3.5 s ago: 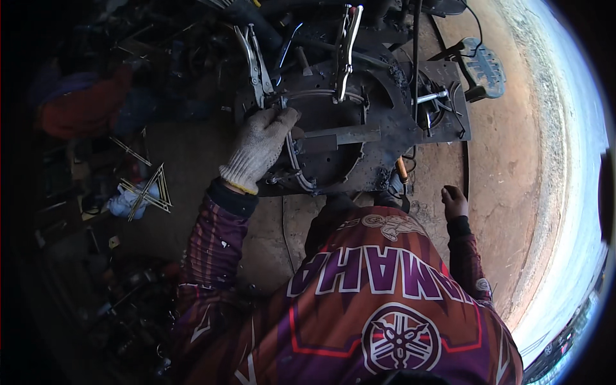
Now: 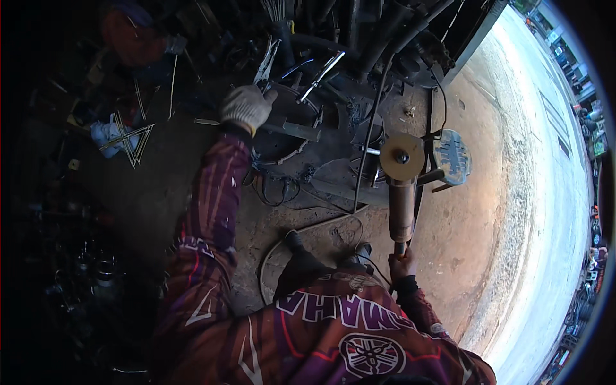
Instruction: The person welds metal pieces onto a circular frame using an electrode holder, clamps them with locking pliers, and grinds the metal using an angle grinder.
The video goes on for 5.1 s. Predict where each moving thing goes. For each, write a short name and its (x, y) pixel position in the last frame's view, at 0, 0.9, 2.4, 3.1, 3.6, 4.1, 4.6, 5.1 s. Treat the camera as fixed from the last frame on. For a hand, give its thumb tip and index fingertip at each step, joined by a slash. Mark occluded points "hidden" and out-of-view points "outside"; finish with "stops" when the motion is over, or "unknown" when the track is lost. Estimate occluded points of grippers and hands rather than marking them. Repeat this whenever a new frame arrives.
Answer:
orange angle grinder: (401, 191) (373, 108) (342, 71) stops
left hand: (271, 97)/(258, 97) (392, 129)/(396, 113) (360, 70)/(350, 69) (357, 69)/(346, 63) (357, 68)/(346, 63) (356, 67)/(345, 64) (356, 67)/(343, 62) (356, 68)/(349, 65)
right hand: (391, 255)/(397, 251) (409, 201)/(394, 175) (359, 102)/(351, 77) stops

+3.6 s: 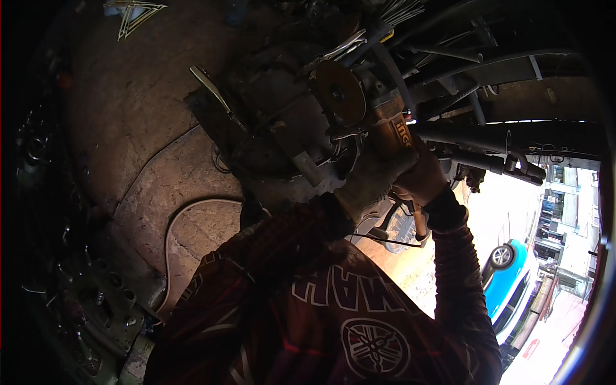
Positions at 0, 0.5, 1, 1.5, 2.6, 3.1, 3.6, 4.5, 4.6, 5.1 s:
left hand: (413, 155)/(403, 129) (413, 154)/(402, 130) (414, 154)/(403, 127) (412, 154)/(404, 134) (422, 152)/(410, 130) (414, 145)/(409, 128) (413, 145)/(407, 134) (423, 148)/(413, 131) (420, 149)/(411, 132) (416, 148)/(407, 131)
right hand: (385, 177)/(396, 137) (384, 174)/(396, 136) (387, 174)/(397, 135) (386, 175)/(396, 137) (398, 171)/(403, 127) (393, 171)/(398, 127) (391, 171)/(397, 125) (398, 170)/(404, 124) (396, 172)/(401, 125) (392, 171)/(396, 126)

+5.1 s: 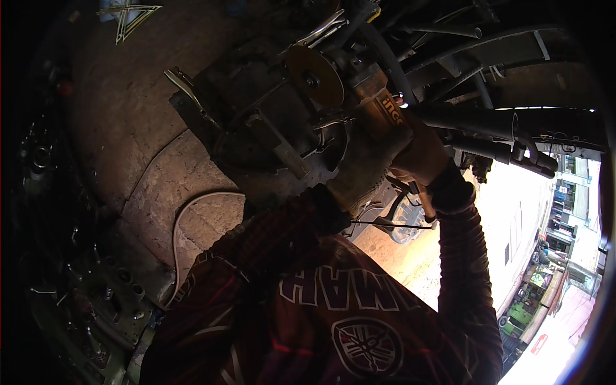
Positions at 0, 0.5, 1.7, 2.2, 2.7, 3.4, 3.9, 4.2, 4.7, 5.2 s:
orange angle grinder: (373, 102) (372, 101) (371, 96) (370, 97) (382, 100) (374, 96) (369, 92) (368, 87) (373, 87) (370, 83)
left hand: (407, 135)/(398, 116) (406, 134)/(397, 123) (403, 127)/(409, 128) (400, 131)/(408, 133) (403, 133)/(411, 139) (396, 133)/(405, 134) (390, 129)/(399, 126) (388, 127)/(396, 120) (387, 119)/(395, 119) (394, 116)/(403, 128)
right hand: (384, 160)/(387, 111) (383, 160)/(388, 111) (382, 154)/(386, 106) (383, 152)/(377, 120) (384, 155)/(380, 123) (393, 154)/(378, 128) (390, 131)/(379, 111) (390, 129)/(379, 111) (396, 116)/(378, 109) (394, 122)/(378, 105)

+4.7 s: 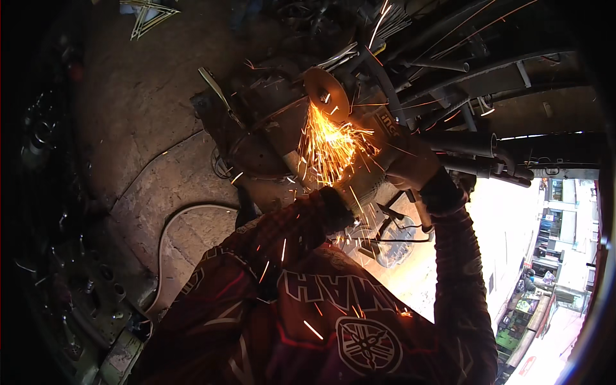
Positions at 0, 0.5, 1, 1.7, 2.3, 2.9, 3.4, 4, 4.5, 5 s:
orange angle grinder: (373, 117) (371, 114) (376, 114) (374, 119) (370, 114) (392, 124) (380, 167) (379, 229) (325, 267) (267, 212)
left hand: (384, 146)/(390, 147) (390, 143)/(397, 154) (380, 153)/(387, 155) (380, 157)/(391, 157) (379, 158)/(384, 154) (414, 162)/(403, 145) (414, 228)/(413, 207) (387, 281)/(397, 258) (304, 279)/(320, 259) (256, 229)/(257, 209)
right hand: (392, 143)/(376, 137) (390, 148)/(377, 133) (384, 159)/(372, 140) (378, 164)/(380, 152) (373, 165)/(372, 139) (384, 182)/(393, 143) (385, 255)/(387, 223) (349, 310)/(343, 270) (298, 317)/(295, 313) (281, 319)/(280, 318)

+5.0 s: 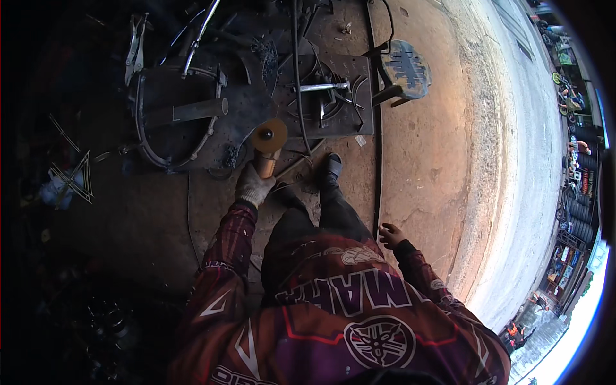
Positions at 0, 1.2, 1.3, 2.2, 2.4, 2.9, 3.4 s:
orange angle grinder: (267, 157) hidden hidden (272, 114) stops
hammer with chrome handle: (322, 87) (322, 87) (322, 87) (322, 87) (322, 87) (334, 85) (331, 99)
left hand: (273, 178)/(258, 164) (288, 130)/(269, 124) (288, 131)/(269, 124) (264, 187)/(247, 180) (279, 188)/(266, 177) (331, 97)/(327, 82) (316, 111)/(311, 106)
right hand: (378, 225)/(380, 225) (385, 201)/(388, 199) (385, 199)/(388, 197) (317, 120)/(327, 121) (319, 123)/(328, 123) (323, 140)/(329, 137) (324, 150)/(328, 147)

